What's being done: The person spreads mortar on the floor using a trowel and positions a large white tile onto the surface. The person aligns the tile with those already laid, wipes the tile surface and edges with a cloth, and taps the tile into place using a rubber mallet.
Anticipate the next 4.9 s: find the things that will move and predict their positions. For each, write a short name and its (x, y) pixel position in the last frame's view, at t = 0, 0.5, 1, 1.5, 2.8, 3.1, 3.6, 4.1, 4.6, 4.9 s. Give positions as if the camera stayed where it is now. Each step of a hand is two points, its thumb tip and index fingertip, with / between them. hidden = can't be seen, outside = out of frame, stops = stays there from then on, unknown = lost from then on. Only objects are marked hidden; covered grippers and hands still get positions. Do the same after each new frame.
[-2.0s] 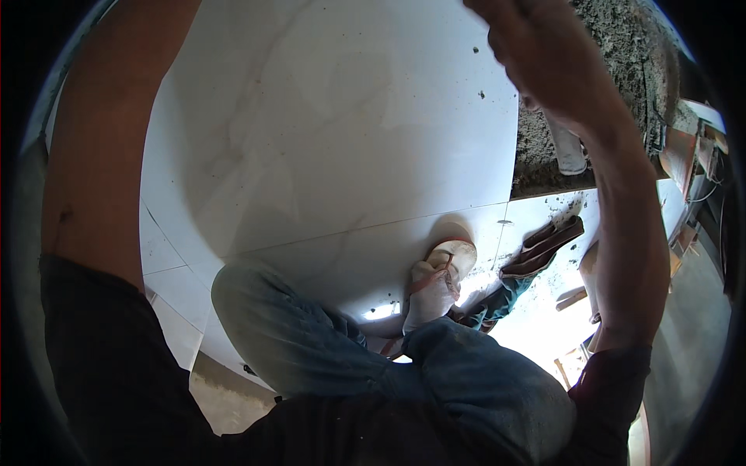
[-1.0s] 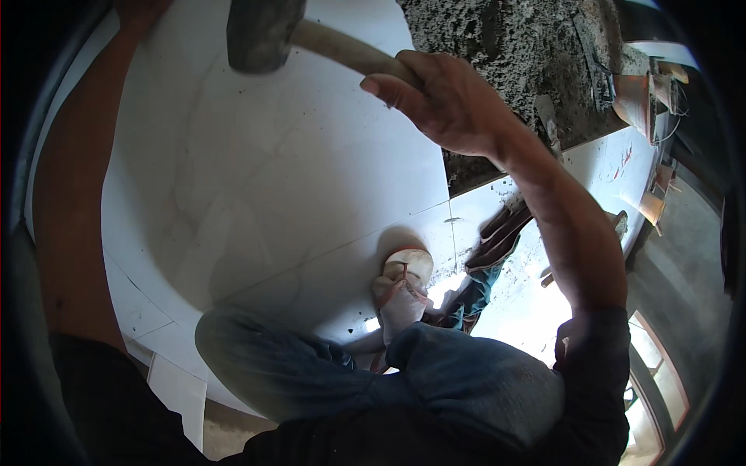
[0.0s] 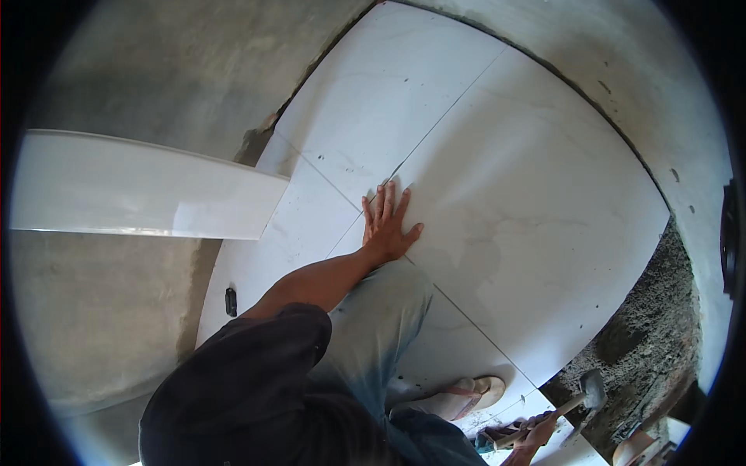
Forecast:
rubber mallet with wooden handle: (577, 401) (574, 397) (572, 394) (584, 394) (595, 183) (576, 187) (582, 176) (570, 185) (594, 310) (596, 312)
left hand: (420, 227)/(405, 189) (394, 230)/(358, 203) unknown
right hand: (562, 411)/(546, 417) (560, 411)/(545, 421) (561, 409)/(548, 420) (572, 407)/(557, 417) (582, 215)/(582, 234) (567, 221)/(572, 237) (566, 215)/(572, 225) (556, 222)/(564, 228) (610, 221)/(614, 233) (614, 233)/(610, 254)

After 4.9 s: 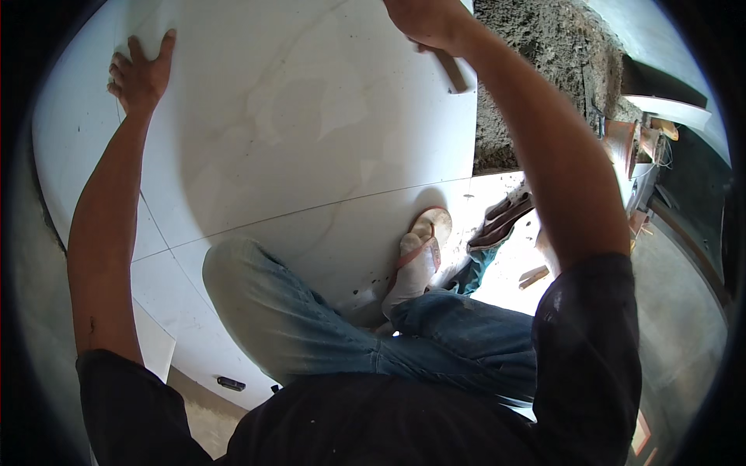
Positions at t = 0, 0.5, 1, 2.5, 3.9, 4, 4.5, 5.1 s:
rubber mallet with wooden handle: (451, 70) outside (423, 6) (453, 40) outside outside outside outside
right hand: outside (381, 3)/(418, 35) (415, 40)/(426, 68) (453, 78)/(459, 86) (455, 37)/(465, 45) (442, 27)/(456, 44) outside/(435, 3) (462, 4)/(460, 17)

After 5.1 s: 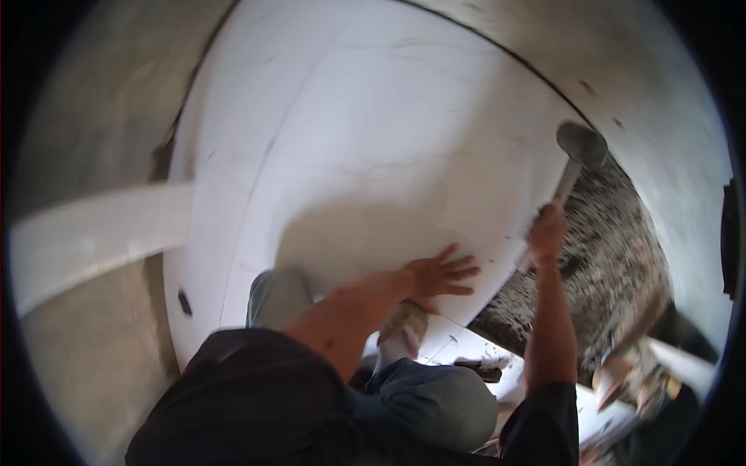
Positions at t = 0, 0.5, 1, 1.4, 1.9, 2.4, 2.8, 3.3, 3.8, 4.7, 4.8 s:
rubber mallet with wooden handle: (570, 175) (586, 160) (583, 164) (549, 172) (538, 180) (537, 179) (534, 174) (534, 180) (533, 178) (610, 258) (610, 256)
brown and teal cloth: (476, 370) (476, 370) (476, 370) (476, 370) (476, 370) (476, 370) (412, 381) (359, 384) (270, 325) (269, 274) (269, 274)
right hand: (547, 203)/(542, 211) (572, 188)/(574, 189) (571, 188)/(557, 203) (547, 196)/(538, 222) (532, 202)/(512, 219) (530, 197)/(512, 214) (529, 192)/(509, 210) (530, 197)/(512, 221) (527, 197)/(508, 213) (584, 268)/(564, 279) (586, 266)/(566, 276)

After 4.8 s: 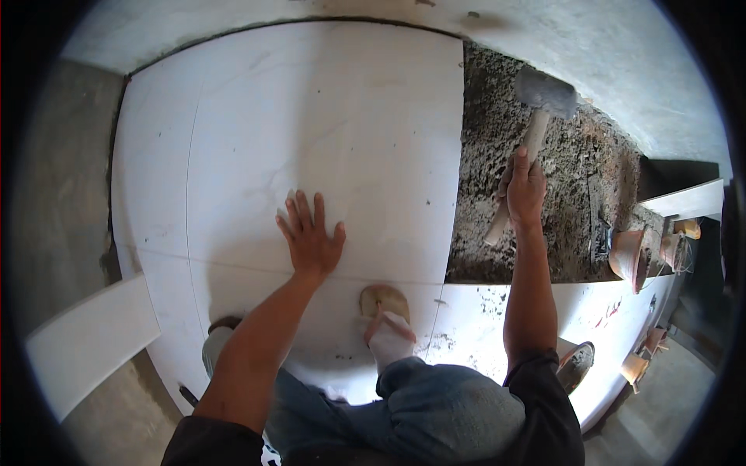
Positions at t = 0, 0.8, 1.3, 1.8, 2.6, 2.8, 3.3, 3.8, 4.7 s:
rubber mallet with wooden handle: (537, 126) (491, 157) (448, 142) (448, 158) (434, 162) (431, 163) (455, 161) (554, 235) (584, 212)
left hand: (340, 224)/(317, 195) (444, 47)/(427, 31) (420, 52)/(415, 36) (419, 52)/(414, 34) (424, 52)/(421, 34) (422, 51)/(416, 33) (383, 94)/(384, 66) (458, 260)/(460, 226) (492, 185)/(483, 142)
right hand: (520, 150)/(509, 174) (487, 209)/(490, 215) (453, 195)/(462, 204) (455, 198)/(463, 208) (448, 209)/(461, 217) (447, 208)/(461, 215) (459, 196)/(463, 207) (554, 237)/(543, 228) (572, 232)/(552, 250)

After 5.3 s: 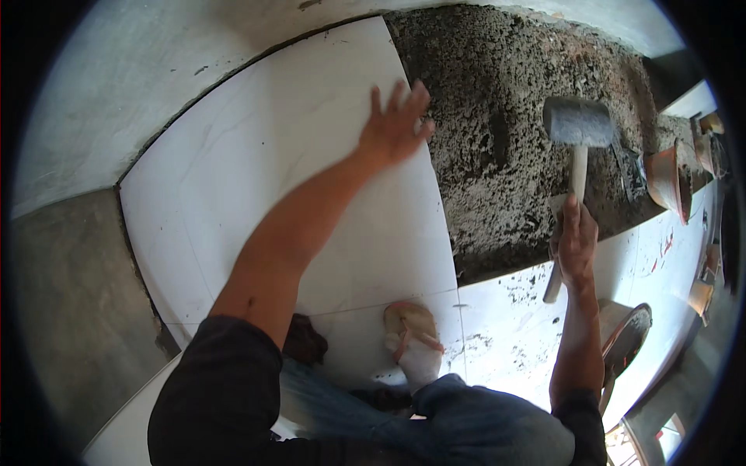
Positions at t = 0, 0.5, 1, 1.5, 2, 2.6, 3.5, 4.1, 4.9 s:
rubber mallet with wooden handle: (579, 161) (571, 181) (479, 197) (505, 251) (511, 260) (530, 253) (517, 251) (526, 251) (518, 253)
brown and teal cloth: (303, 341) (303, 341) (328, 345) (342, 360) stops
left hand: (429, 128)/(422, 92) (459, 365)/(453, 328) (342, 349)/(333, 338) (276, 283)/(252, 281) (276, 281)/(251, 280) (273, 282)/(249, 283) (269, 283)/(248, 285) (243, 277)/(224, 287) (244, 277)/(224, 288)
right hand: (574, 194)/(560, 223) (552, 207)/(543, 201) (471, 223)/(471, 241) (508, 262)/(507, 273) (522, 268)/(521, 290) (527, 263)/(525, 285) (517, 261)/(517, 282) (523, 263)/(524, 283) (514, 269)/(513, 287)

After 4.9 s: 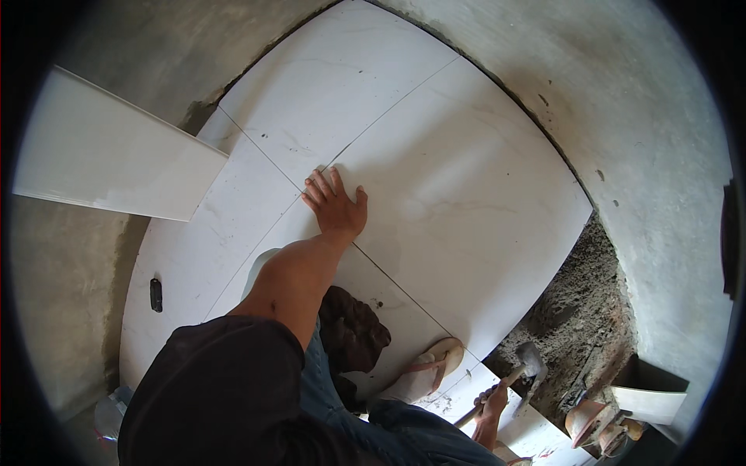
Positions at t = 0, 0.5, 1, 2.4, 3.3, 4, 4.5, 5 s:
rubber mallet with wooden handle: (516, 373) (544, 226) (533, 187) (499, 163) (483, 179) (520, 205) (490, 199) (516, 207)
left hand: (358, 189)/(329, 169) (445, 123)/(428, 94) (449, 118)/(434, 90) (442, 119)/(431, 88) (450, 114)/(438, 84) stops
right hand: (505, 379)/(493, 389) (539, 262)/(547, 263) (515, 204)/(521, 213) (482, 188)/(485, 198) (481, 202)/(481, 218) (492, 222)/(489, 237) (485, 219)/(481, 233) (491, 221)/(487, 238)

